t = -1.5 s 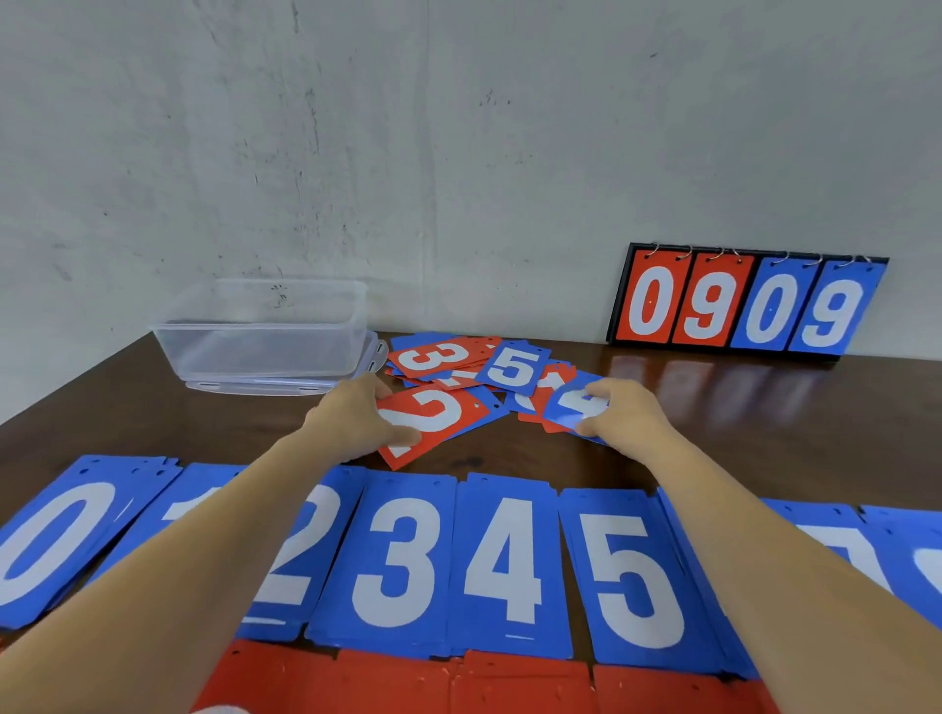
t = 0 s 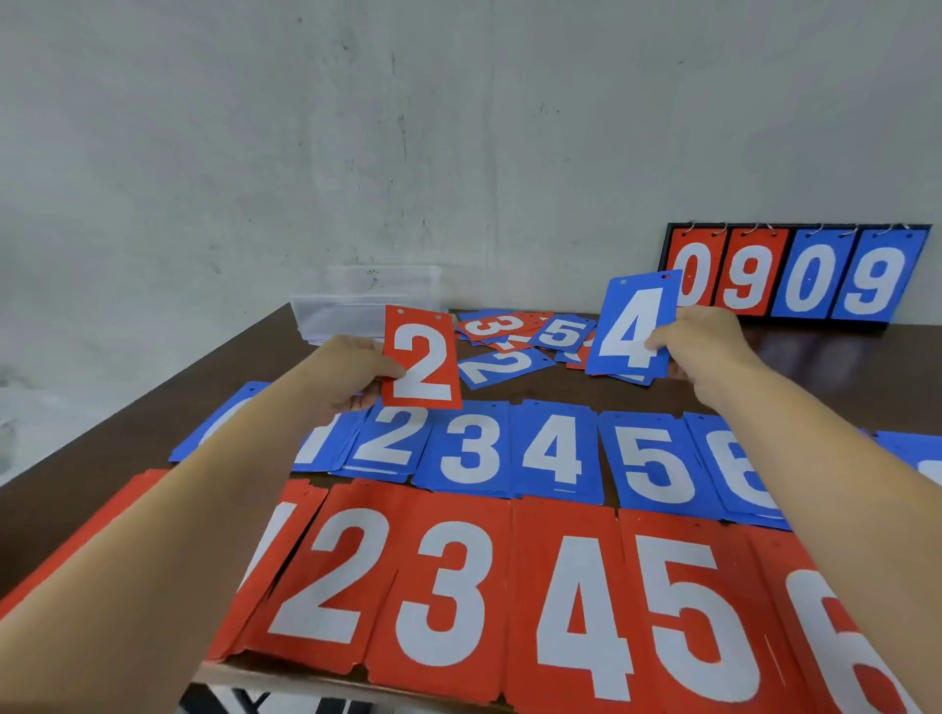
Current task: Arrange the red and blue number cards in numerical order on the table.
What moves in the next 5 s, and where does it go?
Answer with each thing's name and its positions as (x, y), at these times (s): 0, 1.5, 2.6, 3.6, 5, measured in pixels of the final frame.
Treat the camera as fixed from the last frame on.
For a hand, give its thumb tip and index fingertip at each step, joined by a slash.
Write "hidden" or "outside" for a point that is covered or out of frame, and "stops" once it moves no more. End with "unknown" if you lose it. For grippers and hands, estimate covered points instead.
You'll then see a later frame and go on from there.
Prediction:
red number 2 card: (422, 358) (336, 568) stops
blue number 4 card: (633, 327) (563, 434) (559, 454) stops
blue number 2 card: (502, 365) (502, 365) (502, 365) (507, 358) (413, 358)
blue number 5 card: (562, 333) (562, 333) (562, 333) (557, 332) (565, 301)
left hand: (401, 369)/(406, 365) (311, 562)/(302, 522) (455, 399)/(450, 386) (504, 366)/(485, 342) (396, 376)/(390, 379)
right hand: (647, 343)/(658, 337) (590, 444)/(595, 446) (620, 382)/(621, 395) (548, 340)/(574, 316) (592, 303)/(595, 303)

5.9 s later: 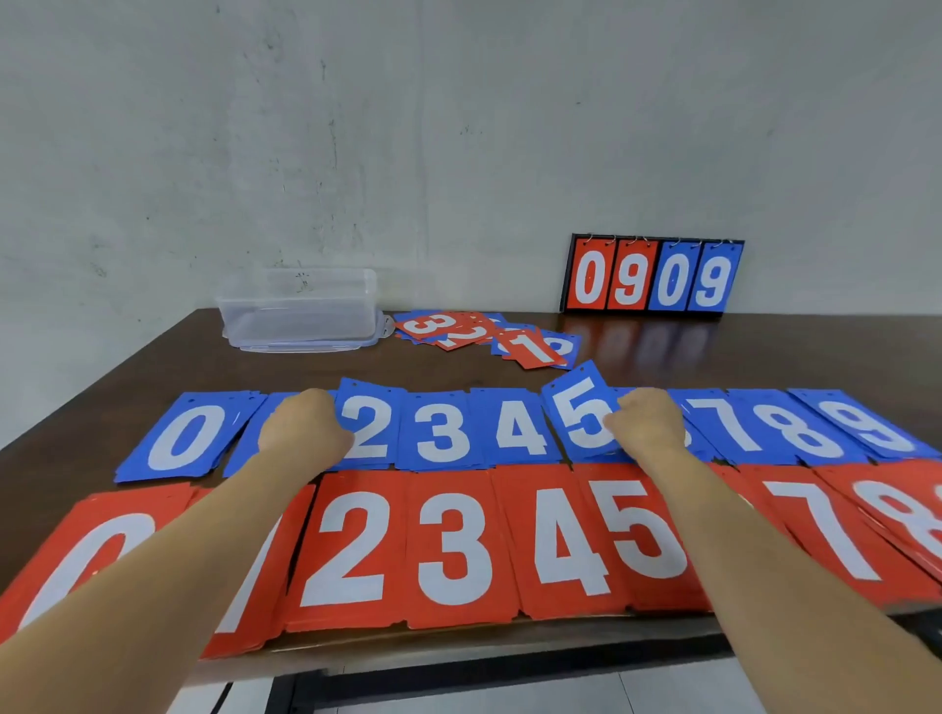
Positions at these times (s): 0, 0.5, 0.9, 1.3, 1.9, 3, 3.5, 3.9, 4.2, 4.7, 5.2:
red number 1 card: (530, 349) (530, 349) (530, 349) (530, 349) (542, 347) (516, 354) (517, 348) (509, 341) (486, 319) (341, 317) (207, 406)
blue number 2 card: (559, 347) (559, 347) (559, 347) (559, 347) (588, 364) (598, 355) (603, 356) (598, 340) (587, 323) (509, 334) (416, 379)
left hand: (336, 431)/(331, 425) (373, 419)/(364, 396) (417, 378)/(405, 355) (461, 353)/(446, 340) (540, 364)/(536, 353) (523, 367)/(490, 341) (522, 367)/(494, 360) (494, 344)/(489, 322) (462, 317)/(472, 317) (322, 330)/(314, 309) (177, 412)/(179, 418)
right hand: (621, 423)/(631, 422) (602, 420)/(616, 413) (596, 375)/(600, 375) (567, 351)/(577, 344) (604, 356)/(599, 360) (595, 368)/(610, 319) (608, 361)/(629, 319) (599, 338)/(615, 318) (592, 319)/(600, 307) (515, 333)/(520, 324) (420, 379)/(426, 367)

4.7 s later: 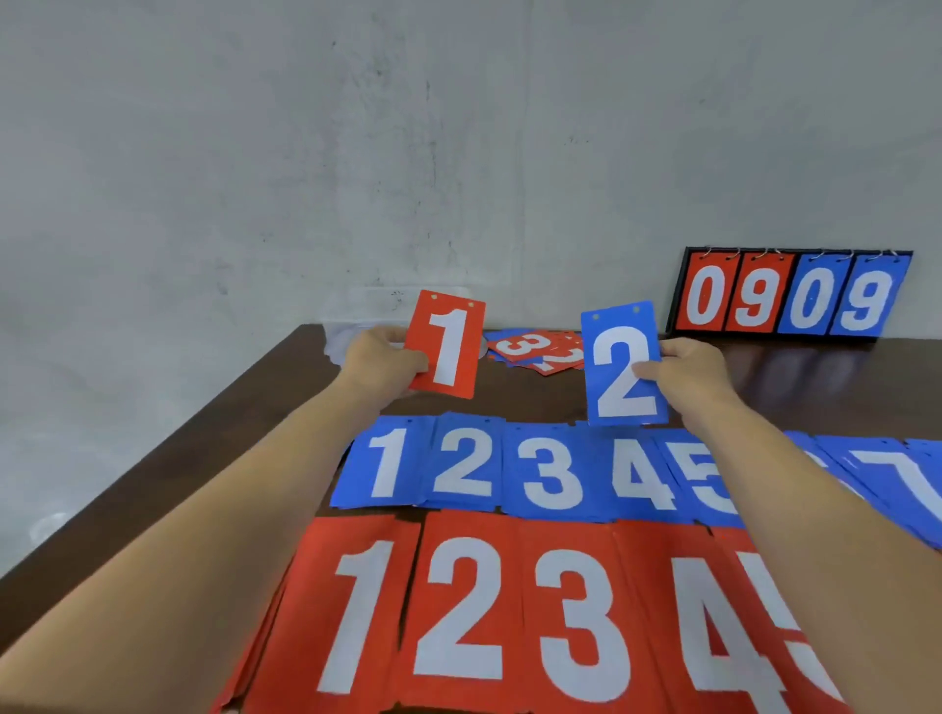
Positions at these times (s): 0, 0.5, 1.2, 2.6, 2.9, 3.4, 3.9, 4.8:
red number 1 card: (445, 345) (329, 436) (332, 599) hidden hidden hidden hidden hidden
blue number 2 card: (624, 365) (517, 416) (464, 460) stops
red number 3 card: (523, 346) (523, 346) (523, 346) (523, 346) (523, 346) (525, 347) (549, 385) (556, 373)
left hand: (425, 358)/(416, 335) (291, 444)/(293, 451) (283, 596)/(274, 555) (508, 394)/(496, 379) (521, 370)/(509, 360) (531, 360)/(521, 364) (559, 377)/(525, 367) (540, 370)/(524, 347)
right hand: (632, 365)/(638, 355) (527, 415)/(534, 402) (476, 457)/(497, 429) (688, 401)/(690, 403) (655, 381)/(679, 364) (644, 378)/(663, 369) (648, 381)/(673, 360) (655, 393)/(697, 371)

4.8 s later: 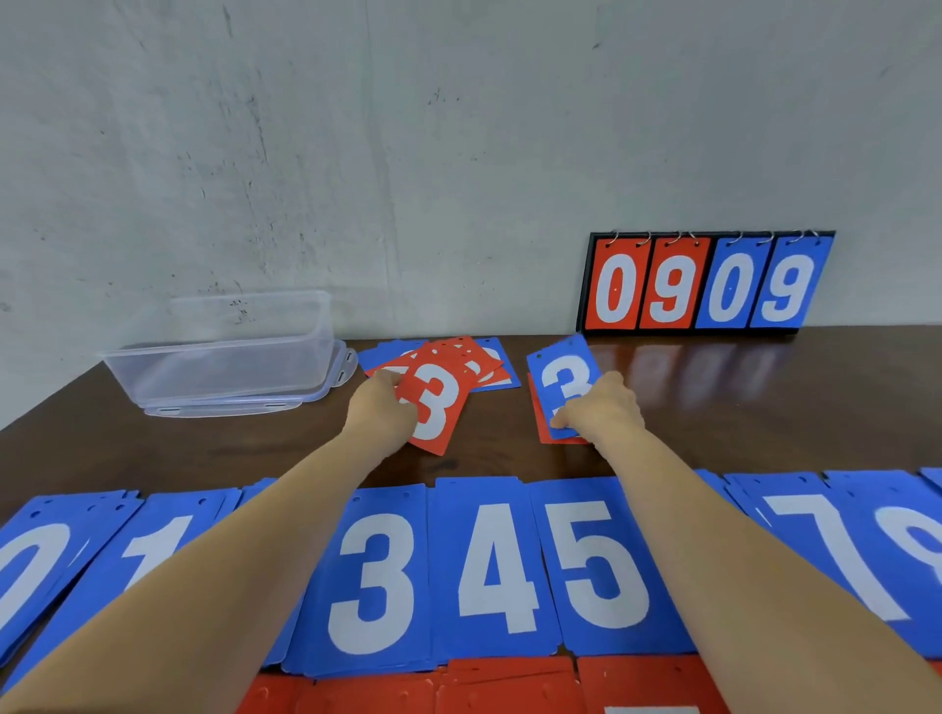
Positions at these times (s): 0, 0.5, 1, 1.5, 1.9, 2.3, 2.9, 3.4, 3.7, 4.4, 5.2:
red number 3 card: (433, 400) (408, 368) (307, 392) (163, 473) (176, 557) (297, 666) outside outside stops
blue number 3 card: (567, 383) (548, 356) (503, 351) (443, 410) (382, 530) (379, 541) (379, 564) stops
red number 0 card: (551, 424) (551, 424) (551, 424) (551, 424) (551, 424) (551, 424) (551, 424) (551, 424) (551, 424) (560, 405) (529, 407)
left hand: (405, 402)/(391, 370) (387, 392)/(385, 386) (267, 443)/(271, 432) (56, 573)/(63, 560) (12, 694)/(24, 703) outside outside outside/(282, 689) (386, 572)/(361, 519) (422, 452)/(407, 419) (513, 386)/(497, 398)
right hand: (549, 421)/(601, 387) (569, 369)/(574, 373) (531, 377)/(544, 379) (476, 455)/(480, 446) (408, 547)/(434, 562) (384, 586)/(429, 571) (507, 518)/(532, 555) (628, 515)/(626, 534) (637, 474)/(629, 477) (549, 419)/(575, 379) (519, 405)/(539, 369)

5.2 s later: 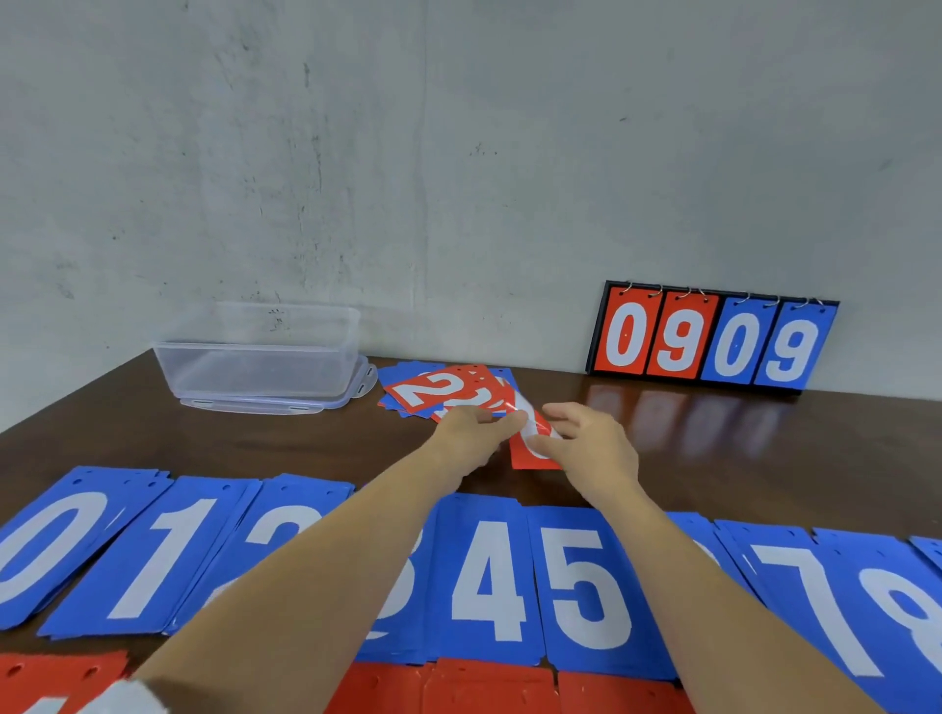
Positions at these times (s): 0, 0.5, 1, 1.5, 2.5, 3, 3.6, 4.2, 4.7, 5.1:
red number 0 card: (534, 434) (336, 408) (378, 394) (384, 407) (316, 406) (186, 453) outside outside outside outside
red number 2 card: (430, 389) (426, 390) (498, 429) (501, 432) (496, 373) (397, 460) (261, 683) outside outside outside
left hand: (521, 413)/(505, 424) (316, 411)/(318, 409) (362, 395)/(362, 394) (369, 406)/(368, 405) (284, 420)/(286, 416) (86, 490)/(100, 476) outside outside outside outside/(27, 618)
right hand: (525, 431)/(547, 400) (407, 405)/(422, 378) (503, 427)/(512, 449) (480, 443)/(505, 399) (509, 394)/(511, 378) (368, 507)/(387, 467) outside/(262, 665) outside outside outside/(267, 686)

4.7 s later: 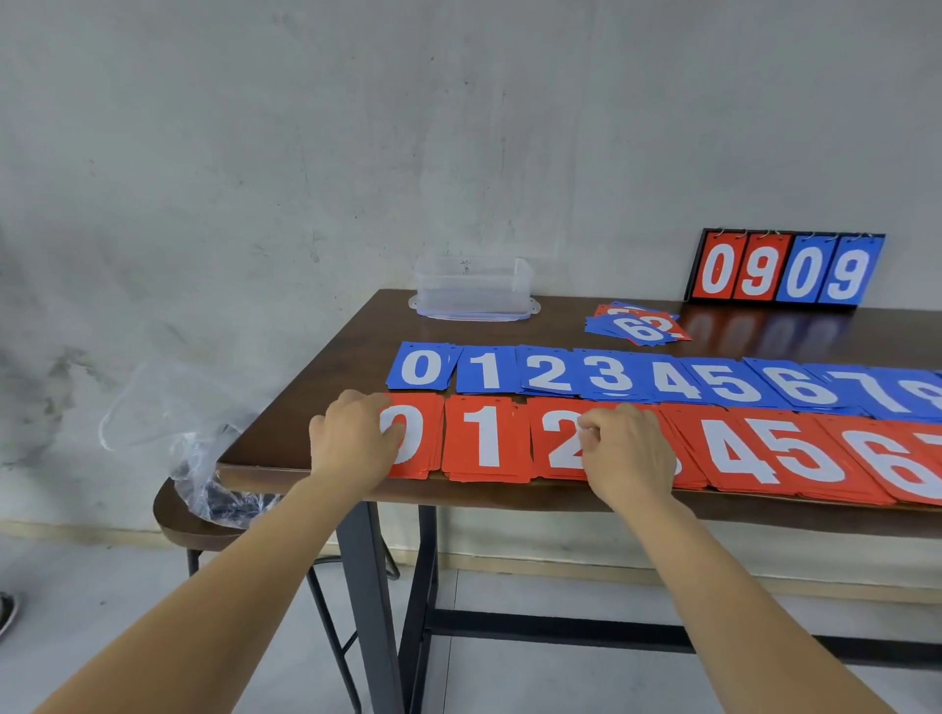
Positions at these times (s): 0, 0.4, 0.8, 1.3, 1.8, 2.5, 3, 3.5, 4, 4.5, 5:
red number 0 card: (403, 434) (378, 432) stops
blue number 6 card: (637, 328) (637, 328) (637, 328) (637, 328) (635, 328) (676, 329) (678, 323) (699, 290) (776, 334) (800, 366) (798, 381)
blue number 4 card: hidden hidden hidden hidden (604, 325) (632, 329) (635, 315) (641, 289) (661, 343) (669, 368) (665, 376)
left hand: (400, 415)/(385, 397) (510, 383)/(496, 357) (572, 342)/(559, 325) (584, 330)/(569, 321) (582, 326)/(567, 317) (629, 330)/(588, 320) (624, 325)/(606, 301) (624, 290)/(621, 289) (645, 336)/(633, 334) (650, 358)/(644, 359) (649, 365)/(636, 360)
right hand: (583, 424)/(583, 406) (607, 397)/(617, 373) (699, 360)/(693, 357) (668, 331)/(667, 315) (632, 334)/(640, 316) (674, 345)/(694, 320) (689, 328)/(693, 323) (714, 293)/(715, 296) (798, 333)/(799, 338) (818, 364)/(828, 367) (827, 389)/(850, 379)

